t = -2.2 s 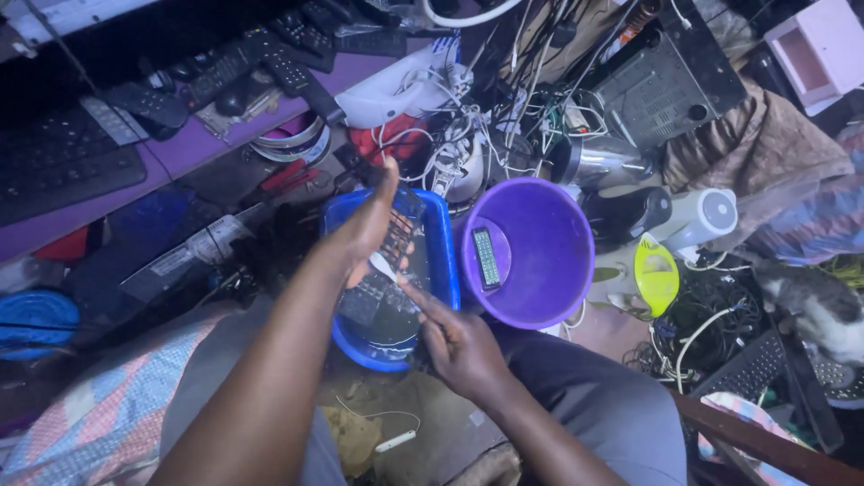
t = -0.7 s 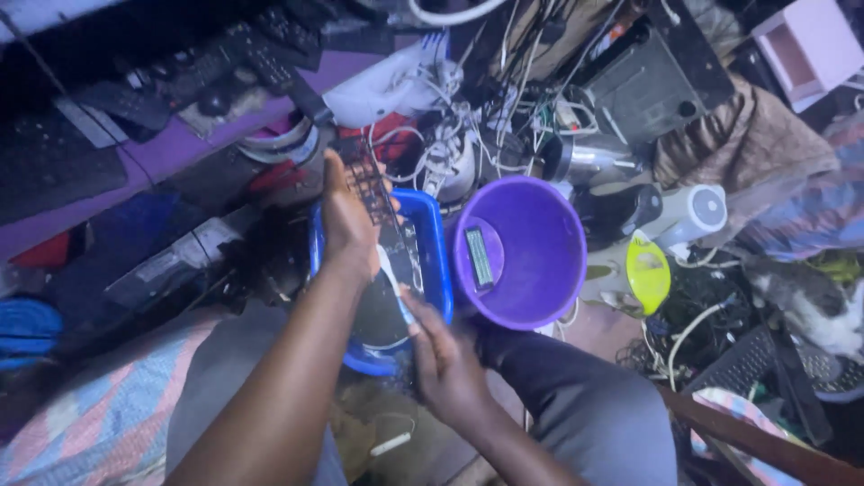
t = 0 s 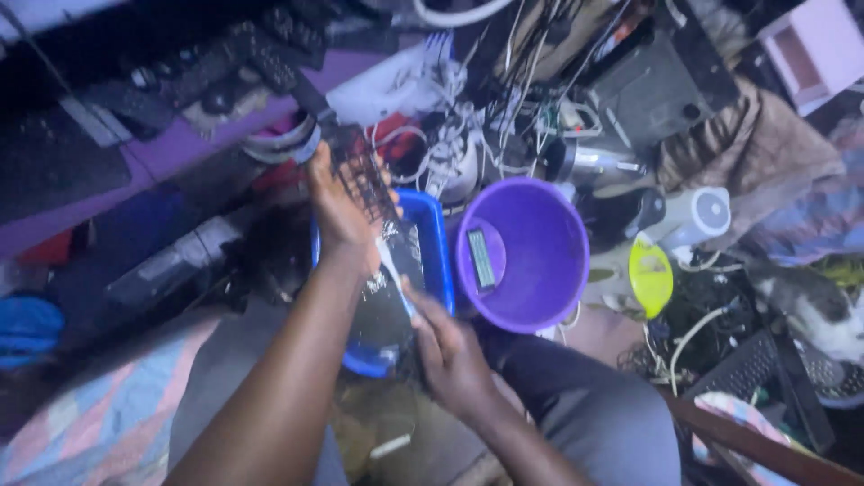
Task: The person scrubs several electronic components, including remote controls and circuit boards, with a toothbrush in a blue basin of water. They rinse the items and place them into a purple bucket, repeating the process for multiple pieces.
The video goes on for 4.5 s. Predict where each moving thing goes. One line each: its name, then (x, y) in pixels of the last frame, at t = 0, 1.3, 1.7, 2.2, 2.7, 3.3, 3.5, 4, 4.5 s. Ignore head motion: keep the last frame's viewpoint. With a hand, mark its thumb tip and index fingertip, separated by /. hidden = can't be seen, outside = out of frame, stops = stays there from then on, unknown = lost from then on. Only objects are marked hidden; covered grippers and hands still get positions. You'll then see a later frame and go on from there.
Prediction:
black remote control faceplate: (362, 186) (344, 177) (364, 184) (365, 186) (359, 174) (366, 179) (379, 182) (385, 196) (387, 211)
white and blue toothbrush: (401, 286) (411, 270) (416, 256) (414, 250) (419, 283) (404, 271) (401, 265) (398, 260) (411, 277)
left hand: (314, 141)/(375, 161) (282, 133)/(357, 154) (314, 138)/(379, 166) (319, 132)/(375, 161) (302, 133)/(364, 153) (303, 136)/(374, 157) (329, 129)/(397, 159) (345, 133)/(405, 171) (348, 151)/(406, 188)
right hand: (417, 319)/(399, 288) (426, 300)/(412, 267) (428, 287)/(414, 249) (429, 288)/(415, 253) (433, 314)/(425, 277) (421, 304)/(410, 268) (418, 297)/(403, 264) (413, 294)/(401, 257) (429, 308)/(414, 274)

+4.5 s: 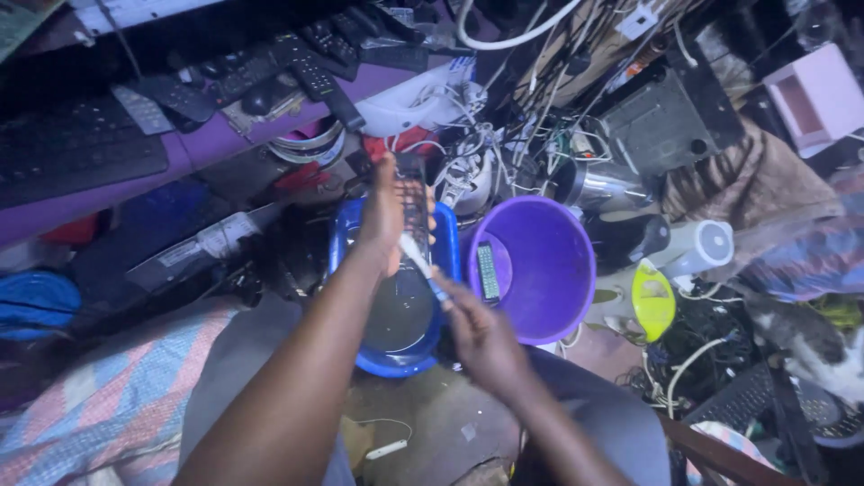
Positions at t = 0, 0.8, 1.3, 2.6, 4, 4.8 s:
black remote control faceplate: (412, 212) (396, 309) (411, 285) (419, 299) (416, 280) (425, 283)
white and blue toothbrush: (431, 275) (460, 262) (422, 347) (440, 316) (441, 326) (432, 324)
left hand: (382, 153)/(431, 193) (399, 305)/(379, 285) (396, 268)/(425, 270) (409, 272)/(443, 277) (397, 260)/(418, 251) (407, 269)/(427, 261)
right hand: (446, 307)/(433, 273) (465, 278)/(453, 255) (433, 371)/(422, 339) (447, 341)/(443, 306) (449, 355)/(445, 320) (448, 355)/(436, 316)

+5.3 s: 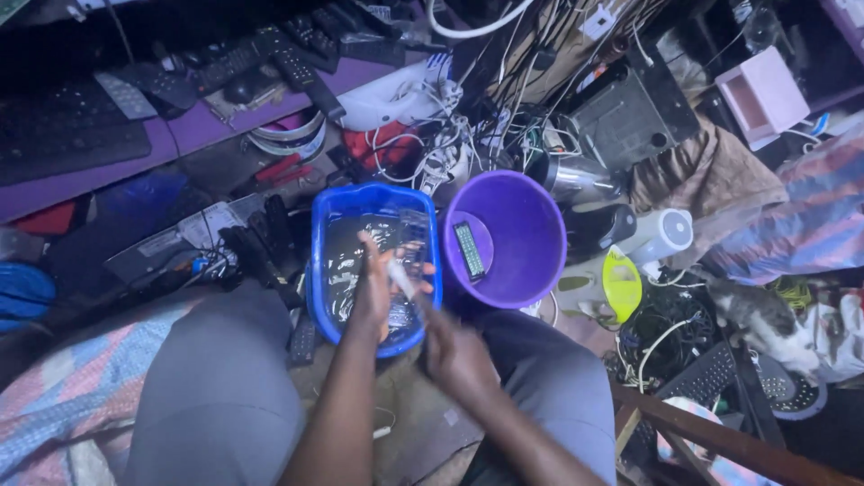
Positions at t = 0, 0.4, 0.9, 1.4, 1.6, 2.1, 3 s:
black remote control faceplate: (408, 265) (410, 261) (407, 289) (408, 279) (409, 269) (394, 249) (387, 229)
white and blue toothbrush: (417, 301) (414, 300) (442, 261) (424, 278) (434, 276) (414, 301) (442, 279)
left hand: (364, 232)/(420, 250) (385, 220)/(413, 247) (410, 252)/(423, 257) (407, 253)/(414, 256) (400, 245)/(417, 255) (376, 232)/(397, 241) (358, 210)/(408, 222)
right hand: (426, 329)/(414, 299) (434, 337)/(416, 298) (450, 292)/(437, 261) (434, 308)/(419, 272) (444, 308)/(430, 274) (429, 337)/(417, 296) (454, 317)/(446, 287)

